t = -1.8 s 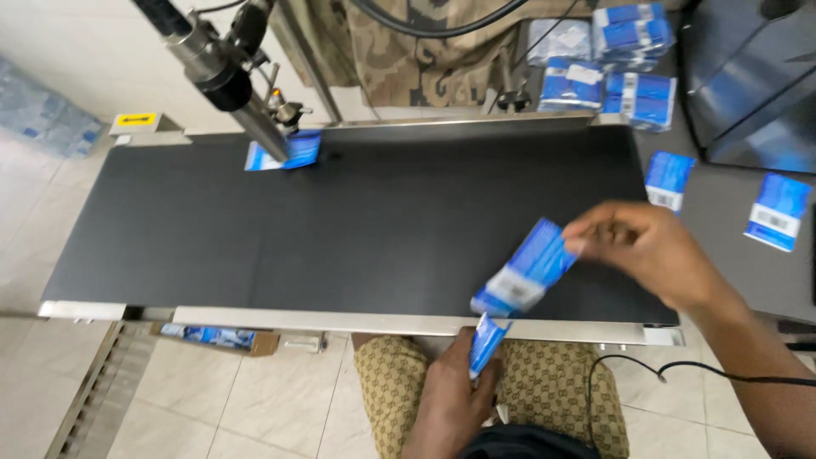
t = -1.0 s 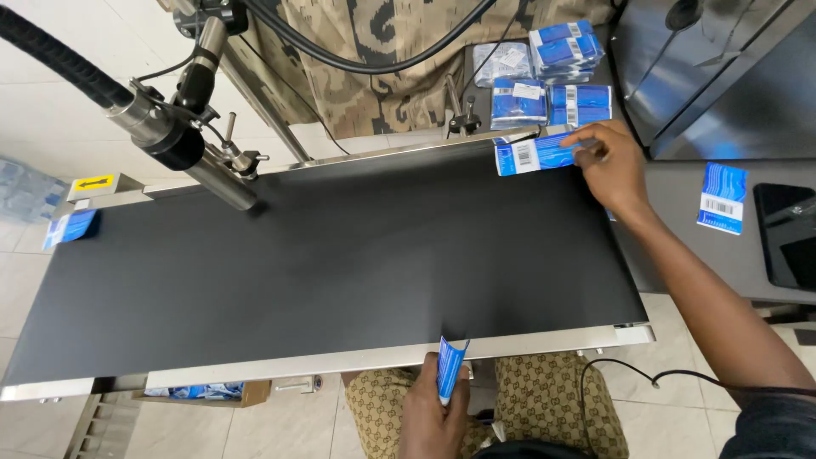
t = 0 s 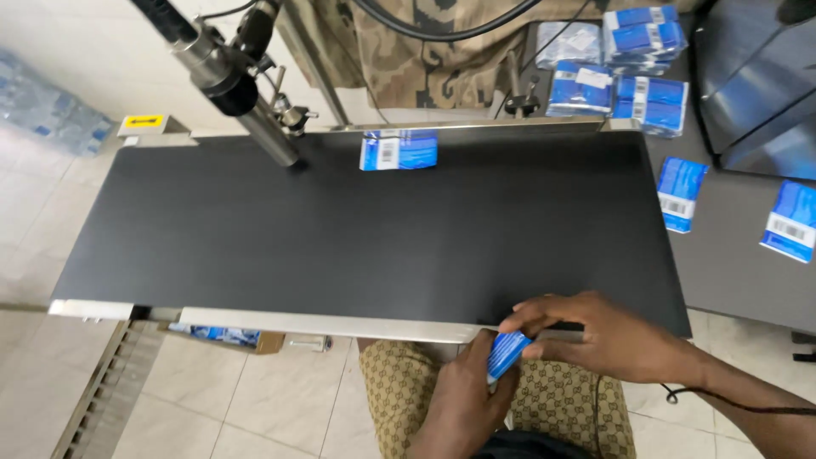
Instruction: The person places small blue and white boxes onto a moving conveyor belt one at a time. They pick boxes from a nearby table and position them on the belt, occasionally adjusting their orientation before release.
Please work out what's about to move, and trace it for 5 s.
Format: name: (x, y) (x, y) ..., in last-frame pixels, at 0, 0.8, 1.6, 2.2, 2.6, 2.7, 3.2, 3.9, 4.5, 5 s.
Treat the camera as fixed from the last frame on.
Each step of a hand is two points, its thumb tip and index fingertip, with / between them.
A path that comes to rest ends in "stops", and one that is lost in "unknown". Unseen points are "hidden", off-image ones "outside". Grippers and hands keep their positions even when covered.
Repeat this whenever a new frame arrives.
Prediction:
blue and white label: hidden (588, 205) (569, 145) (291, 153) (291, 153) (291, 153) (291, 153) hidden hidden hidden
blue and white label: hidden hidden hidden hidden (536, 281) (556, 238) (594, 172) (546, 145) stops
bunch of blue and white labels: (506, 353) (498, 353) (487, 349) (512, 349) (501, 355) (499, 355) (497, 356) (494, 351) (511, 355) (505, 345)
left hand: (517, 367)/(505, 355) (507, 369)/(494, 364) (500, 356)/(489, 364) (520, 364)/(506, 362) (506, 371)/(498, 368) (504, 370)/(496, 369) (510, 365)/(498, 370) (507, 359)/(498, 365) (518, 368)/(503, 365) (508, 366)/(500, 368)
right hand: (530, 345)/(501, 323) (625, 186)/(632, 174) (608, 137)/(608, 128) (536, 341)/(519, 324) (583, 266)/(580, 252) (603, 224)/(603, 213) (631, 161)/(637, 154) (617, 142)/(620, 139) (541, 341)/(517, 326) (575, 272)/(573, 255)

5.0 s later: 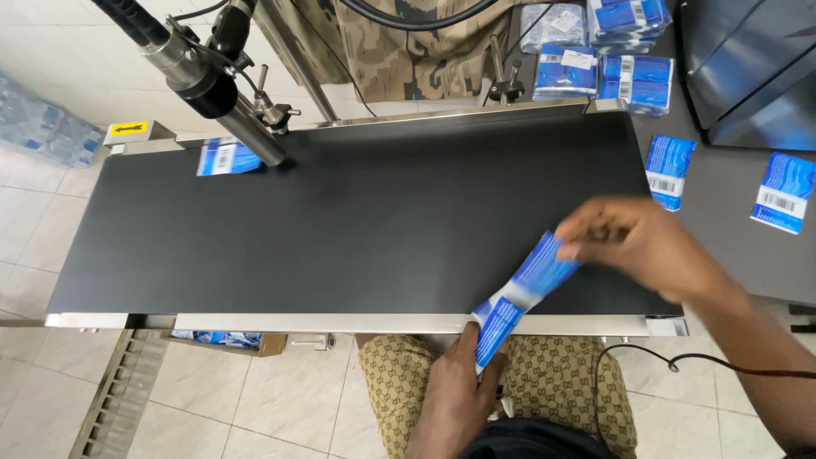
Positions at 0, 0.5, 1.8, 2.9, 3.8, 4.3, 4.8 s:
blue and white label: (532, 279) (585, 138) (319, 144) hidden hidden hidden hidden
blue and white label: hidden hidden hidden hidden (598, 129) (555, 124) (407, 139)
bunch of blue and white labels: (496, 331) (484, 336) (503, 343) (528, 356) (483, 346) (487, 344) (497, 329)
left hand: (500, 352)/(492, 354) (492, 347)/(484, 354) (517, 349)/(506, 355) (524, 370)/(505, 367) (496, 354)/(475, 370) (496, 353)/(481, 364) (497, 350)/(489, 352)
right hand: (561, 255)/(558, 238) (616, 123)/(619, 114) outside (566, 334)/(562, 326) (631, 108)/(637, 100) (600, 103)/(598, 99) (526, 305)/(502, 289)

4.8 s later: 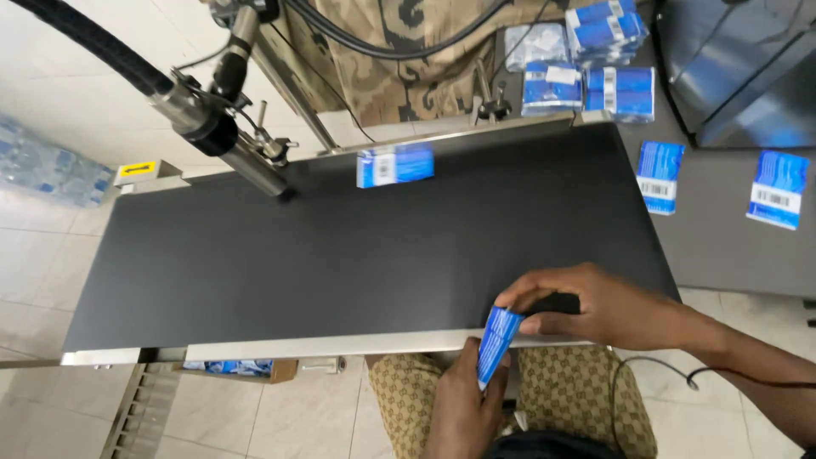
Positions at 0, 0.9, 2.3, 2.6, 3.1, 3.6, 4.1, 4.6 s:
blue and white label: hidden (580, 169) (378, 158) (378, 158) (378, 158) hidden hidden hidden
blue and white label: hidden hidden (502, 319) (526, 302) (584, 159) (564, 135) (455, 155) (455, 155)
bunch of blue and white labels: (497, 343) (490, 337) (493, 344) (491, 357) (485, 364) (481, 363) (490, 361) (501, 363)
left hand: (501, 363)/(492, 365) (494, 360)/(492, 367) (499, 359)/(491, 359) (503, 358)/(497, 372) (497, 361)/(496, 372) (493, 361)/(492, 366) (500, 359)/(497, 362) (520, 371)/(499, 357)
right hand: (521, 318)/(499, 303) (600, 148)/(602, 144) (524, 303)/(512, 290) (550, 276)/(543, 269) (627, 141)/(626, 136) (611, 126)/(596, 119) (547, 223)/(532, 213) (516, 350)/(502, 334)

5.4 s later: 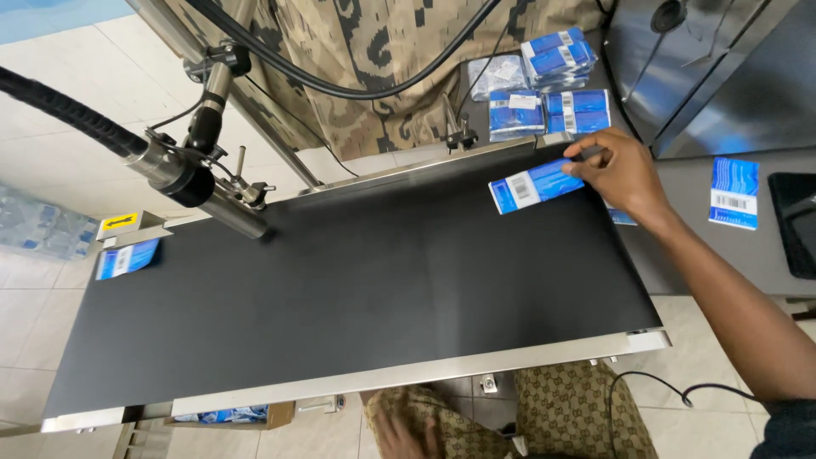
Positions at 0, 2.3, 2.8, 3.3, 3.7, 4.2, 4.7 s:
blue and white Aqua Wells label: outside outside outside (791, 332) (586, 362) (523, 346) (542, 381)
right hand: (565, 167)/(569, 158) outside outside outside (642, 360)/(641, 366) (596, 343)/(576, 332) (593, 361)/(580, 376)

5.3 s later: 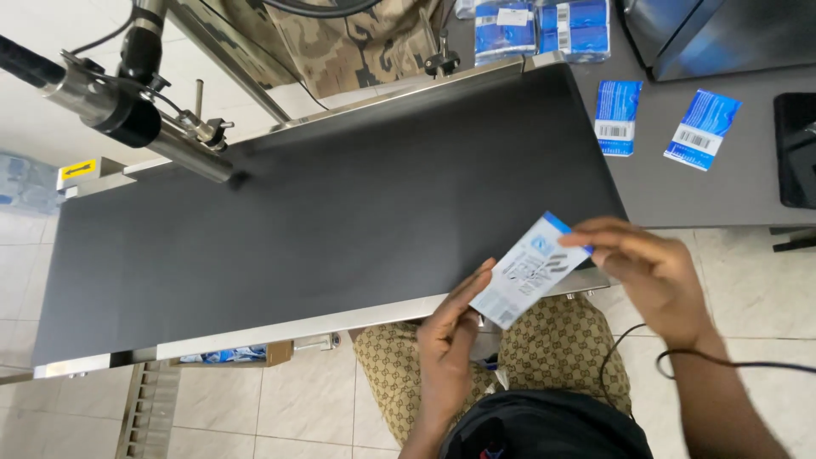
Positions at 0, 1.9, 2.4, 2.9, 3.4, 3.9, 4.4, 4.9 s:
blue and white Aqua Wells label: (530, 270) (214, 170) (126, 202) (180, 239) (395, 268) (374, 229) (366, 179) (349, 145)
left hand: (474, 322)/(489, 278) (152, 187)/(151, 185) (111, 200)/(101, 194) (149, 265)/(156, 265) (354, 307)/(339, 303) (329, 274)/(326, 262) (311, 304)/(310, 285) (411, 373)/(387, 355)

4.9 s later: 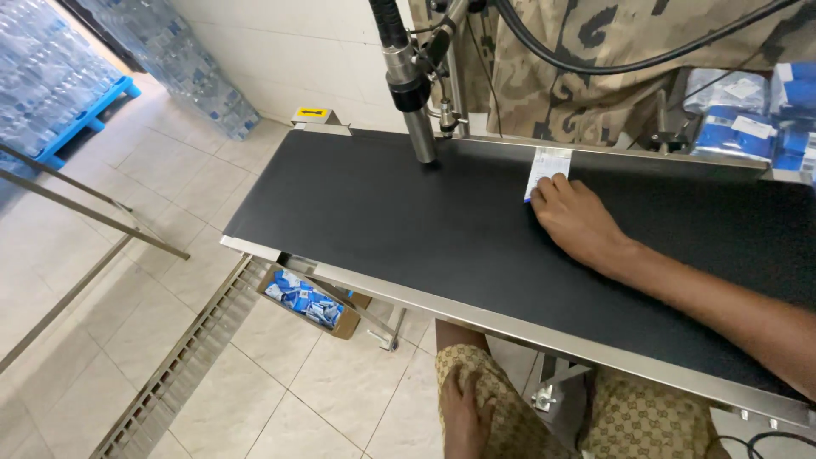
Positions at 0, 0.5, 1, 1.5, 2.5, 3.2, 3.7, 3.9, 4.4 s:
blue and white Aqua Wells label: (548, 173) (437, 162) (374, 201) (553, 197) (555, 192) (535, 183) (473, 168) (454, 166) (406, 171)
left hand: (494, 402)/(480, 372) (490, 379)/(476, 367) (470, 370)/(471, 370) (469, 377)/(470, 369) (466, 375)/(469, 368) (494, 393)/(477, 366) (495, 388)/(478, 368) (494, 387)/(475, 370) (477, 367)/(473, 373)
right hand: (552, 207)/(539, 197) (424, 196)/(423, 199) (385, 227)/(387, 231) (563, 227)/(551, 214) (569, 226)/(553, 211) (579, 205)/(556, 192) (512, 180)/(498, 172) (485, 179)/(475, 171) (434, 190)/(426, 184)

